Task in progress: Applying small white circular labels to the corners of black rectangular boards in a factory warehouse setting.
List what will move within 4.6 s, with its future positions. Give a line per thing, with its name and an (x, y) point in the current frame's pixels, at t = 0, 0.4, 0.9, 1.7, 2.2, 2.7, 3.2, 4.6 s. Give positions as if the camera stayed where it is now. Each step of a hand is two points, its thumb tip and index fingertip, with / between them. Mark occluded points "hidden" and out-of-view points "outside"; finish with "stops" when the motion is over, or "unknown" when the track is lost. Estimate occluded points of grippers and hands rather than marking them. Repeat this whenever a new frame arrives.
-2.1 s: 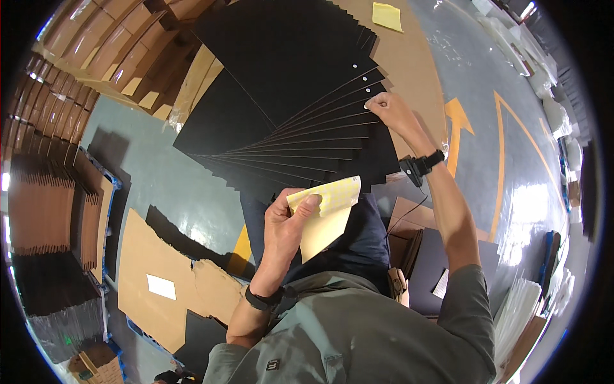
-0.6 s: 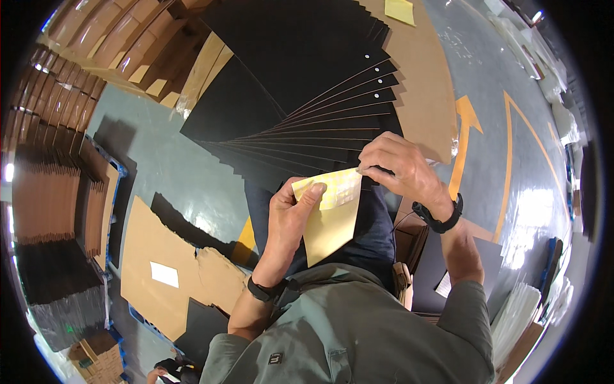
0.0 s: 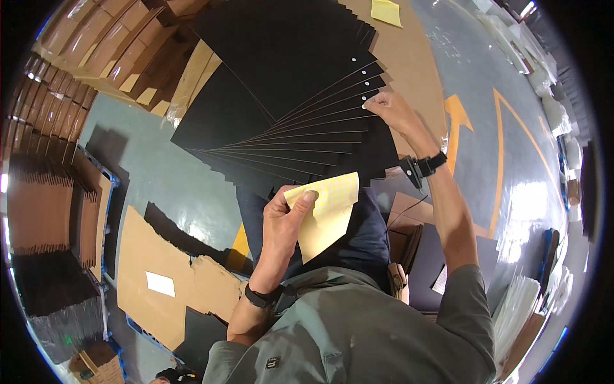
yellow-backed label sheet: (325, 211) (325, 214) (329, 224) (376, 251) (373, 247) (373, 244) (387, 232) (429, 179)
left hand: (312, 194)/(313, 194) (313, 198)/(314, 197) (313, 208)/(314, 207) (378, 233)/(375, 230) (372, 230)/(368, 226) (371, 229)/(366, 226) (385, 212)/(382, 210) (395, 214)/(390, 209)
right hand: (366, 105)/(370, 108) (360, 111)/(367, 111) (378, 119)/(378, 121) unknown

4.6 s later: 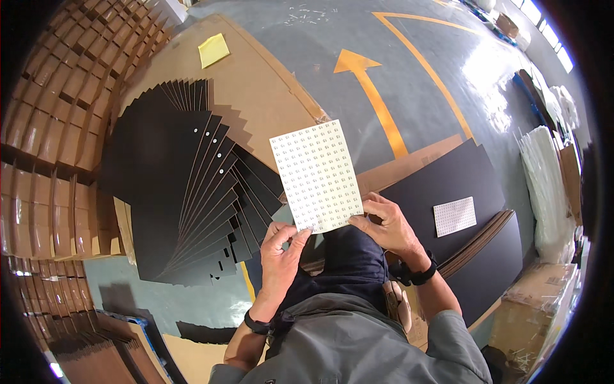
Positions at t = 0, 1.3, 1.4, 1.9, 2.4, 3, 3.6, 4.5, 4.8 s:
yellow-backed label sheet: (317, 177) (313, 174) (312, 173) (318, 176) (330, 226) (302, 251) (271, 290) (261, 286) (268, 291)
left hand: (306, 233)/(302, 230) (308, 222)/(309, 228) (308, 222)/(308, 228) (313, 226)/(298, 212) (325, 232)/(320, 218) (289, 249)/(279, 239) (251, 293)/(249, 290) (252, 284)/(250, 277) (252, 277)/(254, 271)
right hand: (353, 222)/(351, 210) (349, 206)/(351, 210) (350, 207)/(355, 212) (349, 207)/(359, 206) (346, 218)/(347, 213) (304, 222)/(304, 216) (285, 265)/(288, 260) (251, 276)/(243, 272) (252, 266)/(244, 265)

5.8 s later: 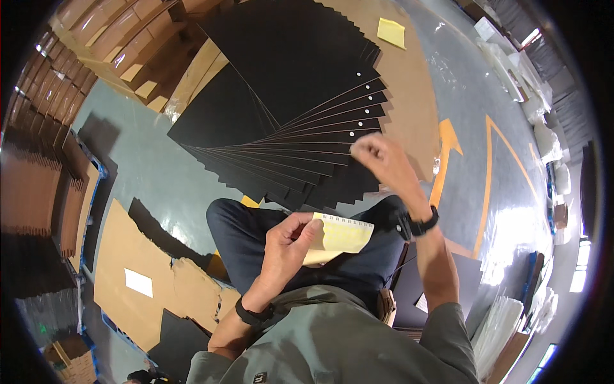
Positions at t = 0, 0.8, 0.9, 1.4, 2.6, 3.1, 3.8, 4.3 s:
small white round label: hidden (329, 209) (336, 192) (348, 146) stops
left hand: (318, 225)/(320, 222) (320, 218)/(321, 216) (318, 217)/(319, 215) (318, 221)/(320, 221) (317, 218)/(318, 218) (310, 219)/(313, 218) (309, 216)/(311, 216) (307, 221)/(309, 221)
right hand: (357, 157)/(359, 154) (338, 211)/(340, 205) (344, 190)/(346, 186) (352, 146)/(362, 147) (344, 159)/(347, 158) (344, 168)/(348, 166) (335, 183)/(337, 179) (334, 159)/(341, 154)

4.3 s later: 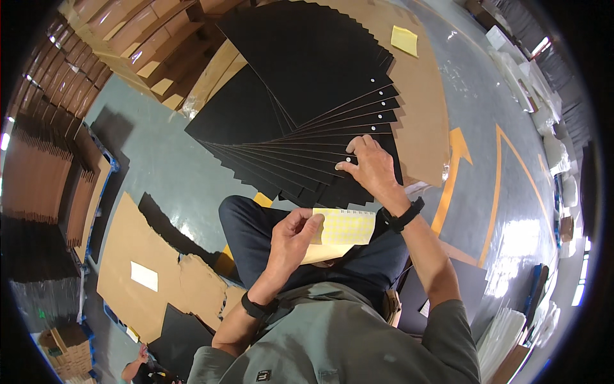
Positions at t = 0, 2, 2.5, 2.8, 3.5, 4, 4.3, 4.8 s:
yellow-backed label sheet: (338, 232) (321, 232) (318, 235) (316, 233) (309, 232) (304, 235) (302, 233) (297, 229)
small white round label: hidden (329, 209) (309, 181) stops
small white round label: hidden hidden hidden hidden (321, 210) (291, 185) stops
left hand: (318, 219)/(320, 220) (301, 216)/(303, 215) (296, 219)/(300, 220) (294, 220)/(298, 220) (287, 217)/(291, 216) (281, 221)/(286, 222) (280, 222)/(284, 222) (273, 220)/(278, 219)
right hand: (346, 161)/(353, 157) (338, 210)/(340, 205) (316, 181)/(321, 178) (316, 169)/(322, 164) (330, 210)/(332, 205) (299, 184)/(305, 180) (298, 173)/(301, 165) (319, 214)/(317, 207)

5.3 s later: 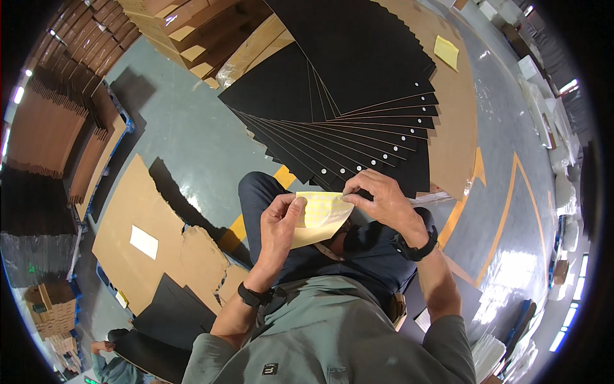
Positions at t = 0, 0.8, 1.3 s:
yellow-backed label sheet: (320, 217) (310, 221) (308, 223)
small white round label: (343, 198) (302, 169) (297, 169)
left hand: (300, 201)/(304, 202) (287, 206)/(292, 206) (278, 208)/(284, 208)
right hand: (349, 201)/(351, 192) (308, 169)/(311, 167) (343, 176)/(345, 155)

